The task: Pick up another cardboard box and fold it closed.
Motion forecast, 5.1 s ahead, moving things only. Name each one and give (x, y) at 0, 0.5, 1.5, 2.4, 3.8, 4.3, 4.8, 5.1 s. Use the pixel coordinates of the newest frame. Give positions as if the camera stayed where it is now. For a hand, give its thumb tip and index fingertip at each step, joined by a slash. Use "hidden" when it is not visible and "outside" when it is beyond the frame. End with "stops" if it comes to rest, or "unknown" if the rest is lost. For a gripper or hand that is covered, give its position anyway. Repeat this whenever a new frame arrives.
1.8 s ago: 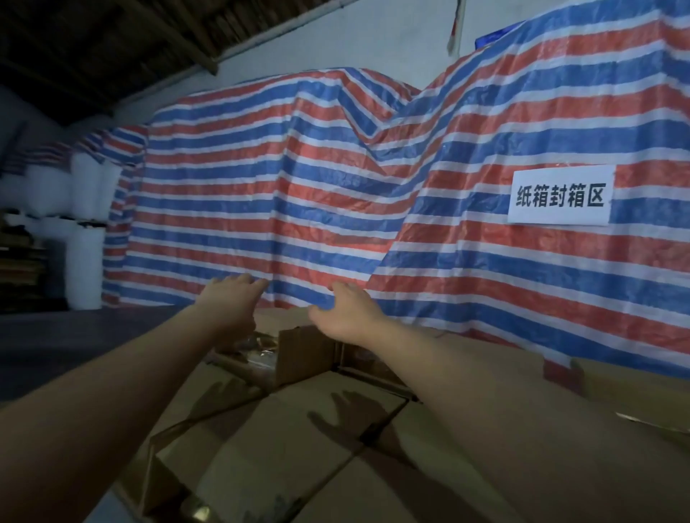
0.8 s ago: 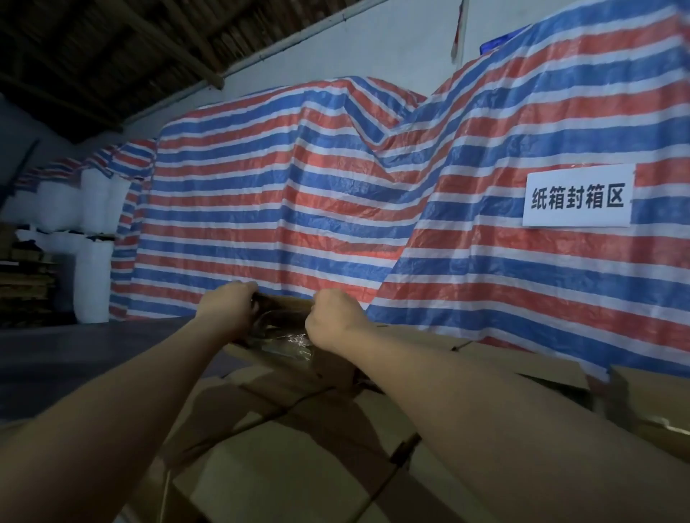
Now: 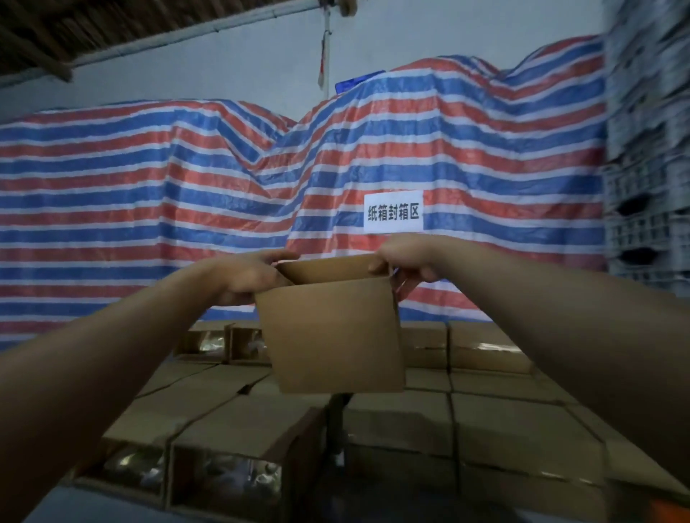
small brown cardboard box: (332, 327) (493, 502) (516, 505) (516, 506) (512, 500) (521, 507) (515, 513) (514, 512)
left hand: (297, 296)/(303, 255) (459, 421)/(451, 394) (430, 396)/(433, 404) (436, 439)/(452, 435) (449, 432)/(441, 387) (411, 394)/(436, 412) (440, 433)/(448, 418) (445, 435)/(414, 383)
right hand: (372, 268)/(372, 271) (523, 406)/(523, 412) (530, 386)/(521, 376) (523, 394)/(514, 388) (574, 427)/(553, 420) (603, 434)/(571, 442) (569, 442)/(551, 436) (566, 448)/(561, 415)

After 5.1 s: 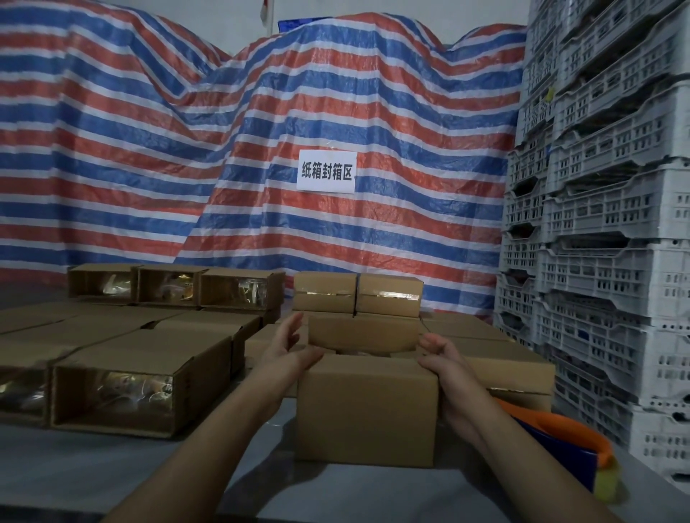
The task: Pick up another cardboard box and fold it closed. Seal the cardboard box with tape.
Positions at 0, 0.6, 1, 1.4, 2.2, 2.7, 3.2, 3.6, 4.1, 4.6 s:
blue and orange tape dispenser: (558, 451) (558, 451) (558, 451) (558, 451) (539, 451) (513, 361) (381, 309) (367, 313) (380, 313) (381, 323)
left hand: (322, 348)/(305, 310) (316, 344)/(323, 340) (390, 357)/(383, 341) (386, 356)/(382, 340) (384, 355)/(382, 346) (386, 360)/(384, 354) (319, 293)/(351, 318) (334, 304)/(345, 308) (303, 309)/(314, 314) (286, 332)/(295, 342)
right hand: (414, 356)/(417, 334) (420, 354)/(394, 350) (420, 351)/(397, 346) (451, 343)/(449, 372) (490, 411)/(524, 438) (494, 313)/(513, 359) (376, 262)/(378, 288) (366, 271)/(369, 294) (374, 276)/(384, 301) (363, 288)/(385, 310)

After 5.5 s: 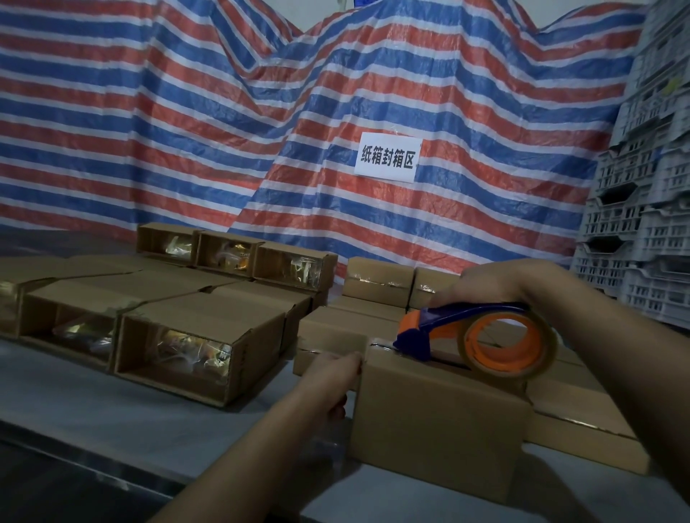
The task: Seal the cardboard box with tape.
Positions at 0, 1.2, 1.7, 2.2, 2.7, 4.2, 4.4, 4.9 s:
blue and orange tape dispenser: (485, 339) (535, 335) (610, 358) (624, 367) (683, 417) outside outside outside
left hand: (362, 356)/(364, 371) (382, 339)/(375, 358) (383, 330)/(371, 357) (484, 387)/(449, 366) (494, 391)/(451, 379) (545, 428)/(528, 375) (542, 426)/(528, 376) (547, 432)/(523, 341)
right hand: (420, 297)/(446, 320) (443, 295)/(478, 317) (492, 319)/(532, 338) (501, 318)/(545, 343) (549, 355)/(574, 379) (575, 423)/(622, 447) (582, 447)/(646, 485) (540, 323)/(518, 322)

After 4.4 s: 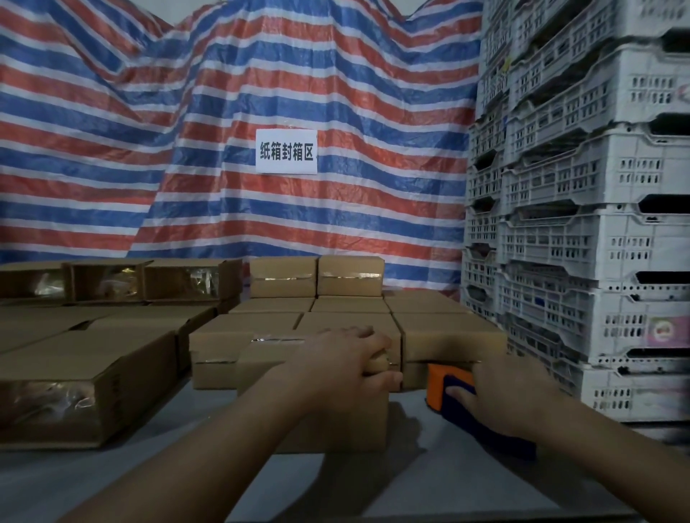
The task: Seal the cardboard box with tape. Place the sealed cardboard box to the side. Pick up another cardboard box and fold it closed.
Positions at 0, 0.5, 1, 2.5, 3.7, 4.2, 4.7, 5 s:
small brown cardboard box: (314, 399) (313, 396) (318, 398) (419, 233) (415, 281) stops
blue and orange tape dispenser: (478, 410) (456, 377) stops
left hand: (399, 373)/(393, 334) (403, 378)/(384, 305) (376, 318)/(355, 277) (409, 265)/(385, 202) (409, 273)/(393, 261) (405, 256)/(395, 247) (359, 205)/(362, 210) (316, 221)/(324, 224)
right hand: (442, 381)/(487, 397) (392, 286)/(385, 289) (380, 309)/(356, 316) (434, 213)/(433, 230) (433, 259)/(430, 271) (435, 246)/(441, 251) (407, 187)/(405, 195) (357, 197)/(359, 205)

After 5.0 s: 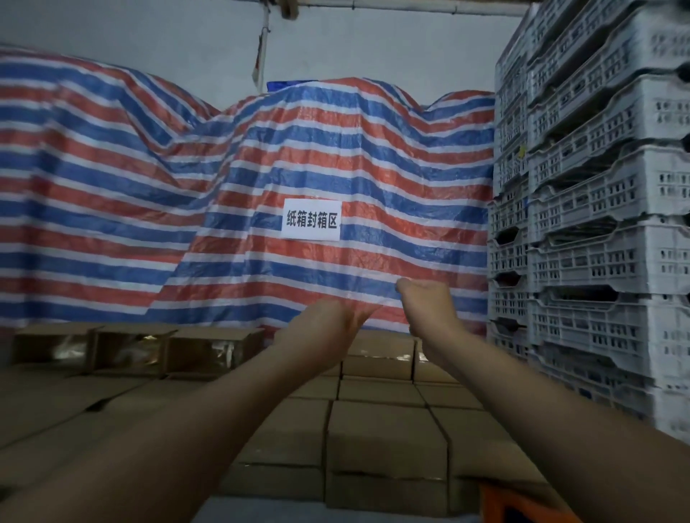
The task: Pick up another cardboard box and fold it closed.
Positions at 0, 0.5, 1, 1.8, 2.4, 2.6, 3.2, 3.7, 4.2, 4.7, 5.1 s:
small brown cardboard box: (213, 350) (213, 350) (213, 350) (212, 354) (218, 318) (223, 310) (279, 340) (339, 460) (341, 499) stops
left hand: (358, 312)/(364, 312) (196, 346)/(179, 395) (175, 324)/(167, 333) (178, 349)/(193, 327) (184, 285)/(181, 266) (180, 274)/(187, 275) (219, 265)/(230, 278) (284, 361)/(296, 378) (283, 406)/(296, 419) (285, 405)/(296, 421) (275, 425)/(287, 440)
right hand: (401, 288)/(406, 299) (242, 349)/(231, 377) (230, 328)/(234, 335) (234, 347)/(233, 329) (251, 300)/(244, 303) (258, 284)/(250, 294) (327, 286)/(323, 292) (385, 387)/(390, 396) (383, 418)/(387, 430) (356, 410)/(350, 410) (349, 419)/(348, 401)

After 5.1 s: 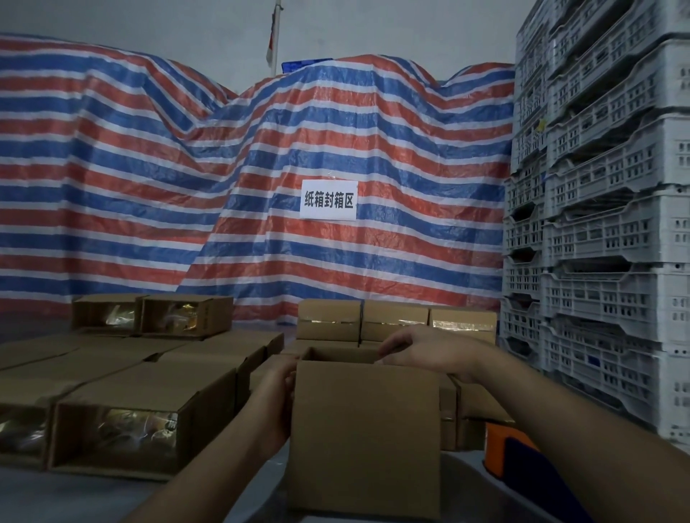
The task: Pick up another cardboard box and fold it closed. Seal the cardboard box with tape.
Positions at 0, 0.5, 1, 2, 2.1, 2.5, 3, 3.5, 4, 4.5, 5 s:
small brown cardboard box: (364, 434) (365, 432) (365, 432) (365, 434) (364, 435) (365, 442) (365, 447) (366, 450) stops
blue and orange tape dispenser: (534, 470) (534, 470) (534, 470) (534, 470) (534, 470) (534, 470) (534, 470) (534, 470) (534, 470) (551, 491) (452, 326)
left hand: (310, 362)/(320, 376) (306, 364)/(316, 358) (320, 345)/(333, 358) (321, 353)/(327, 355) (316, 364)/(324, 351) (319, 384)/(303, 341) (314, 384)/(320, 375) (343, 366)/(336, 367) (406, 408)/(386, 373) (408, 407)/(385, 374) (360, 335)/(374, 368)
right hand: (372, 360)/(371, 349) (373, 359)/(371, 348) (422, 333)/(413, 332) (427, 367)/(412, 399) (418, 375)/(409, 403) (413, 389)/(419, 371) (414, 387)/(395, 368) (415, 387)/(394, 387) (445, 373)/(428, 379) (508, 447)/(558, 486) (447, 274)/(447, 307)

